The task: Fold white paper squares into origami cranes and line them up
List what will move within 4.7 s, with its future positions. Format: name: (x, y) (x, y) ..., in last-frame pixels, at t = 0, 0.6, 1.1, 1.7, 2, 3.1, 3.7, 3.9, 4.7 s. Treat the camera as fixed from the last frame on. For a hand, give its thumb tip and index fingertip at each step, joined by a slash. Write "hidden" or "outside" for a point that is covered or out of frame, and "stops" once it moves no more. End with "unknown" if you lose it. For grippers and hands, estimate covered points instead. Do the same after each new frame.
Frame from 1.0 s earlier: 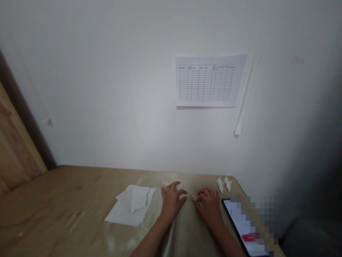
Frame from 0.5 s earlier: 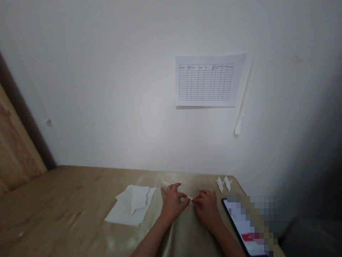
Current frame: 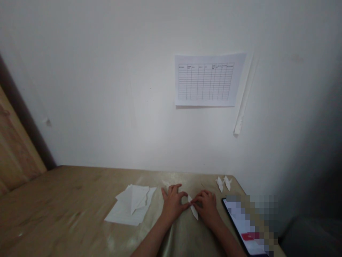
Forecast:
partly folded white paper crane: (193, 206) (192, 207) (193, 207) (193, 206) (192, 203) (191, 200) stops
left hand: (191, 205)/(188, 197) (190, 204)/(187, 195) (190, 210)/(192, 205) (192, 210)/(192, 207) (190, 207)/(190, 205) stops

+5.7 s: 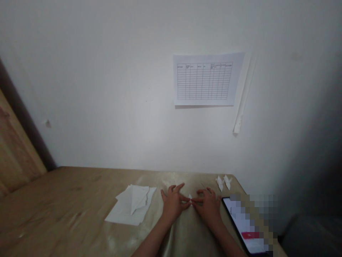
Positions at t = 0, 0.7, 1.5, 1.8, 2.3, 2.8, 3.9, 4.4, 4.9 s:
left hand: (191, 206)/(190, 201) (189, 205)/(188, 194) (190, 205)/(190, 203) (189, 205)/(190, 200) (189, 205)/(190, 196) (189, 205)/(189, 193) (189, 203)/(190, 200) (189, 201)/(190, 197) (188, 199)/(188, 197)

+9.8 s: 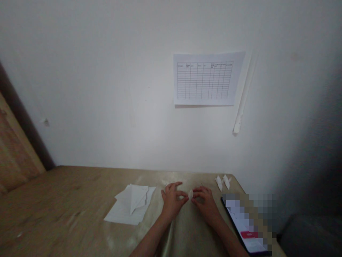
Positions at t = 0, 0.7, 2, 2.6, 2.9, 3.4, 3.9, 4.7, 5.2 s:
left hand: (187, 199)/(188, 198) (192, 202)/(189, 200) (187, 201)/(188, 201) (188, 204)/(188, 203) (190, 204)/(190, 202) stops

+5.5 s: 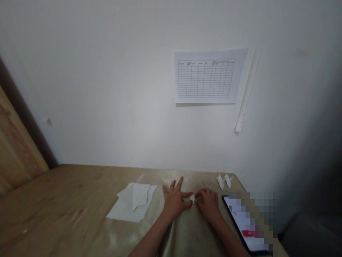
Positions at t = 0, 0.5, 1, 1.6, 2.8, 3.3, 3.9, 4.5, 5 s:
left hand: (192, 204)/(193, 193) (192, 203)/(191, 188) (191, 204)/(193, 200) (192, 204)/(192, 192) (191, 204)/(192, 192) (190, 203)/(191, 198) (192, 203)/(191, 202) stops
right hand: (197, 201)/(196, 197) (197, 201)/(196, 197) (197, 200)/(196, 197) (197, 201)/(196, 196) (198, 201)/(195, 195) (198, 201)/(195, 196) (197, 200)/(193, 201) (199, 202)/(193, 203) (198, 201)/(193, 204)

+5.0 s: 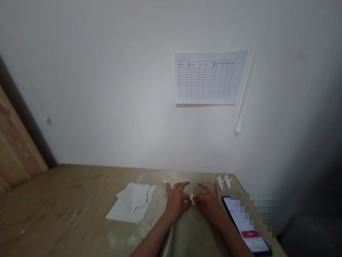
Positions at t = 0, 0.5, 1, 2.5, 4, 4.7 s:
left hand: (191, 205)/(193, 204) (191, 205)/(193, 204) (192, 205)/(192, 203) (191, 205)/(192, 203) (190, 205)/(190, 194) (187, 199)/(188, 192)
right hand: (197, 202)/(192, 205) (197, 202)/(192, 204) (195, 201)/(192, 204) (196, 203)/(193, 202) (195, 202)/(192, 198) (197, 198)/(195, 199)

